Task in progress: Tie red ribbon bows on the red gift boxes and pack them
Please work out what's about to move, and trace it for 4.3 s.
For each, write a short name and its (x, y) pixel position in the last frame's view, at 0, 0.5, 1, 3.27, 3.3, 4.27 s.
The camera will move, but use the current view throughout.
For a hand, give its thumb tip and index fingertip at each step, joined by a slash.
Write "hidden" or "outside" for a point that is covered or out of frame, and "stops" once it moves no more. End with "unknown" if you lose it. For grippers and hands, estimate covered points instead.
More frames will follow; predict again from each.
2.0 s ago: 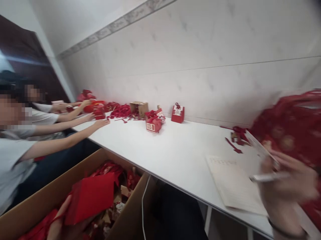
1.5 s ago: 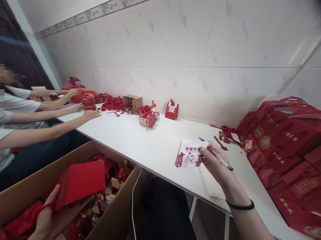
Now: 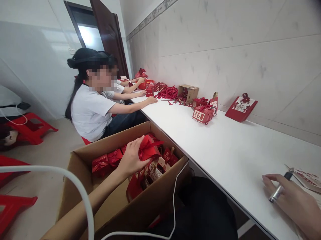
plain red gift box with bow: (148, 149) (147, 150) (140, 145) (118, 169) stops
left hand: (151, 159)/(145, 137) (150, 158)/(141, 137) (128, 143)/(140, 141) (122, 174)/(117, 158) (122, 175)/(117, 159) (122, 170)/(120, 159)

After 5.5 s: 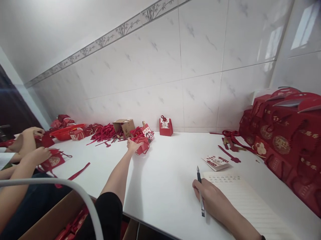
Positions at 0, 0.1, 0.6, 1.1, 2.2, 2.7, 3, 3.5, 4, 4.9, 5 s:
red gift box with white label: (142, 146) (142, 146) (177, 193) (177, 197) (182, 207) (172, 213) (167, 225) (168, 203) (177, 219) (185, 230) (185, 228)
red satin ribbon: (142, 140) (141, 140) (176, 177) (177, 180) (180, 186) (170, 191) (163, 173) (168, 186) (178, 202) (185, 218) (185, 217)
black and silver pen: (201, 192) (201, 192) (218, 186) (203, 181) (233, 196) (259, 157) (191, 127) (231, 154) (224, 168) (206, 207) (206, 207)
right hand: (199, 188)/(199, 195) (199, 188)/(199, 195) (204, 172)/(205, 177) (187, 173)/(188, 165) (214, 181)/(220, 179) (224, 144)/(234, 141) (168, 127)/(176, 120) (214, 145)/(215, 143) (184, 184)/(188, 191) (204, 221)/(216, 230) (205, 222)/(218, 229)

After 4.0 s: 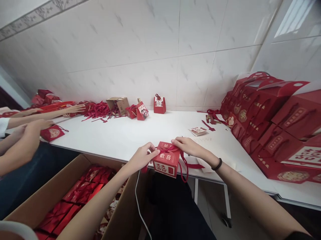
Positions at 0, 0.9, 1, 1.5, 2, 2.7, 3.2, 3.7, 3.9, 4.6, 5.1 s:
red gift box with white label: (167, 160) (172, 163) (172, 162) (173, 163) stops
red satin ribbon: (168, 151) (172, 156) (172, 155) (173, 153) (170, 150) (170, 147) (172, 147) (169, 147) (170, 148) (170, 148) (172, 147)
black and silver pen: (200, 121) (186, 137) stops
left hand: (159, 150)/(155, 154) (164, 154)/(156, 163) (163, 154)/(155, 162) (164, 149)/(156, 156) (166, 151)/(162, 153) (168, 141)/(167, 143) (173, 139)/(173, 139) (164, 140)/(164, 143) (164, 141)/(164, 144) (165, 144)/(162, 146) (173, 137)/(174, 139)
right hand: (173, 140)/(175, 145) (184, 153)/(190, 160) (184, 154)/(191, 160) (186, 148)/(190, 154) (174, 146)/(171, 148) (174, 148)/(171, 145) (174, 149)/(177, 145) (174, 148)/(176, 148) (173, 148)/(175, 148) (173, 148)/(171, 147) (176, 148)/(173, 150)

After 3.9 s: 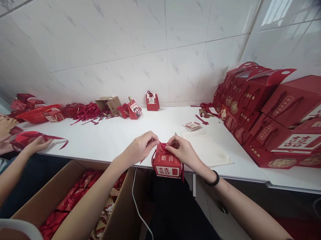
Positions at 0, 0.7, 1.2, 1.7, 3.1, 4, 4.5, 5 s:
red satin ribbon: (162, 147) (162, 147) (165, 145) (164, 148) (166, 147) (169, 151) stops
left hand: (156, 141)/(156, 144) (157, 144)/(153, 146) (165, 135)/(166, 138) (165, 149)/(169, 152) (156, 144)/(161, 150) (161, 147)/(159, 156) (160, 147)/(158, 156) (158, 148)/(159, 156)
right hand: (166, 146)/(168, 146) (166, 147)/(164, 146) (169, 146)/(165, 149) (168, 145)/(167, 145) (178, 145)/(177, 149) (175, 151)/(181, 157) (177, 149)/(182, 156) (181, 147)/(185, 155)

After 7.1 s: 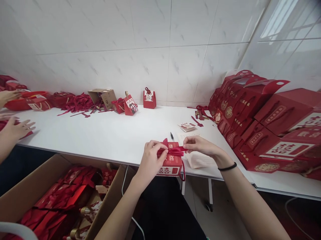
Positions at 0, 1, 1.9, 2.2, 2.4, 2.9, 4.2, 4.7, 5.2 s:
left hand: (165, 150)/(168, 150) (157, 148)/(153, 158) (171, 150)/(174, 150) (172, 150)/(174, 151) (171, 148)/(172, 150) stops
right hand: (183, 147)/(186, 148) (178, 149)/(187, 158) (180, 145)/(182, 152) (176, 143)/(178, 153) (178, 142)/(181, 153) (181, 143)/(185, 154) (177, 141)/(181, 153) (178, 142)/(176, 144) (180, 145)/(179, 145)

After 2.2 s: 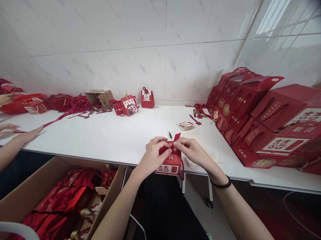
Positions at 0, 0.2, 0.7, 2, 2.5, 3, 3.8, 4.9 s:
red satin ribbon: (173, 146) (172, 145) (172, 146) (172, 146) (172, 146) (173, 146) (180, 147) (172, 150)
left hand: (170, 149)/(172, 150) (169, 147)/(170, 150) (168, 146)/(170, 149) (165, 145)/(169, 149) (166, 146)/(171, 148) (167, 146)/(172, 149) (178, 146)/(179, 143) (161, 142)/(163, 138)
right hand: (173, 142)/(175, 152) (175, 141)/(178, 152) (178, 142)/(182, 153) (174, 140)/(179, 152) (174, 141)/(173, 143) (177, 145)/(177, 144) (187, 145)/(186, 149) (186, 160)/(191, 177)

